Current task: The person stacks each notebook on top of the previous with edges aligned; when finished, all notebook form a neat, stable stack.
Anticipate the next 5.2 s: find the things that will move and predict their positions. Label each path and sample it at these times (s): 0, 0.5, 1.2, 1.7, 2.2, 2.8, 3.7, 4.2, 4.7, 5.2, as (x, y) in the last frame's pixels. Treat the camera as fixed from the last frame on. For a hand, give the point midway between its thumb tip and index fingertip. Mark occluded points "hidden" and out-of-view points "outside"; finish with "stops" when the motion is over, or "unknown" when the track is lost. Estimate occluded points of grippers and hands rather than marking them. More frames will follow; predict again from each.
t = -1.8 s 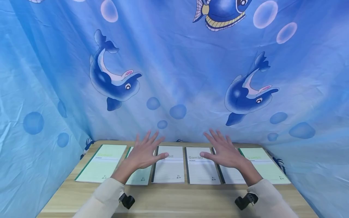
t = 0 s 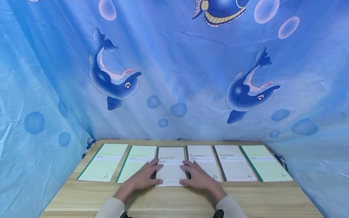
grey Gambit notebook: (171, 166) (171, 167) (171, 175) (171, 177) (171, 185) (171, 185) (171, 185) (171, 185) (170, 182) (170, 176)
left hand: (160, 174) (159, 172) (158, 177) (157, 175) (157, 184) (151, 187) (147, 196) (149, 192) (149, 190) (148, 185)
right hand: (177, 176) (174, 172) (176, 178) (177, 174) (176, 182) (186, 188) (188, 199) (188, 198) (185, 197) (183, 191)

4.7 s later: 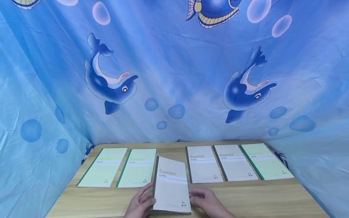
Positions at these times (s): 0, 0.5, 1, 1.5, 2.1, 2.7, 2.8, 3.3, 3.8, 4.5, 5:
grey Gambit notebook: (171, 184) (170, 178) (181, 171) (196, 165) (203, 162) stops
left hand: (150, 194) (149, 189) (161, 182) (177, 174) (186, 172) stops
right hand: (187, 199) (184, 193) (196, 181) (210, 172) (217, 167) (218, 171) stops

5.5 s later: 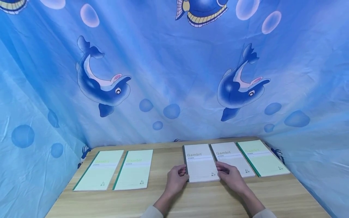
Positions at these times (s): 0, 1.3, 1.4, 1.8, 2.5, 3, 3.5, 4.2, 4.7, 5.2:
grey Gambit notebook: (231, 159) (231, 159) (230, 160) (231, 162) (235, 169) (236, 171) (238, 176) stops
left hand: (184, 173) (230, 167) (231, 169) (233, 173) (237, 176) (238, 179) (237, 188) (223, 190) (224, 188) (232, 189)
right hand: (215, 170) (239, 167) (240, 168) (243, 171) (248, 173) (248, 176) (254, 179) (261, 185) stops

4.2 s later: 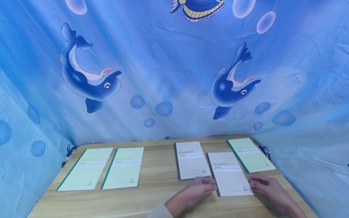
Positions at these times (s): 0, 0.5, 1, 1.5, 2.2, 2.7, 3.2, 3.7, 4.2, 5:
grey Gambit notebook: (228, 173) (230, 173) (230, 173) (232, 171) (224, 162) (203, 157) (193, 157) stops
left hand: (214, 188) (215, 185) (222, 186) (223, 183) (211, 175) (186, 170) (177, 168) (176, 167) (176, 168) (176, 170)
right hand: (249, 182) (250, 182) (250, 183) (249, 184) (241, 174) (220, 164) (207, 161) (205, 161) (205, 162) (205, 164)

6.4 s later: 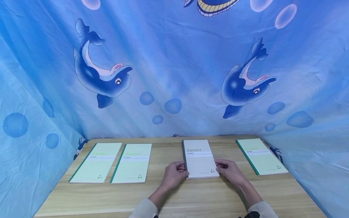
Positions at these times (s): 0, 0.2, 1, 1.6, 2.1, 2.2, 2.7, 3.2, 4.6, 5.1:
green Gambit notebook: (132, 163) (132, 163) (132, 163) (132, 163) (132, 163) (132, 163) (132, 163) (132, 163) (131, 154) (138, 152)
left hand: (184, 170) (184, 170) (153, 153) (118, 157) (111, 163) (111, 164) unknown
right hand: (213, 167) (213, 167) (202, 151) (168, 156) (153, 164) (150, 166) (145, 172) (144, 173) (142, 170) (151, 163)

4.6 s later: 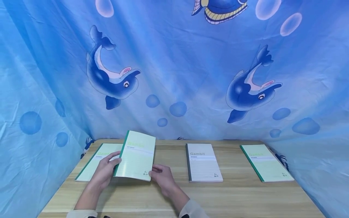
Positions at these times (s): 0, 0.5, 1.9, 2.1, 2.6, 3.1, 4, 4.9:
green Gambit notebook: (136, 155) (143, 153) (200, 159) (203, 160) stops
left hand: (115, 156) (123, 156) (183, 162) (186, 163) stops
right hand: (146, 171) (155, 164) (215, 167) (217, 168) (218, 169) (218, 170) (217, 167) (217, 167)

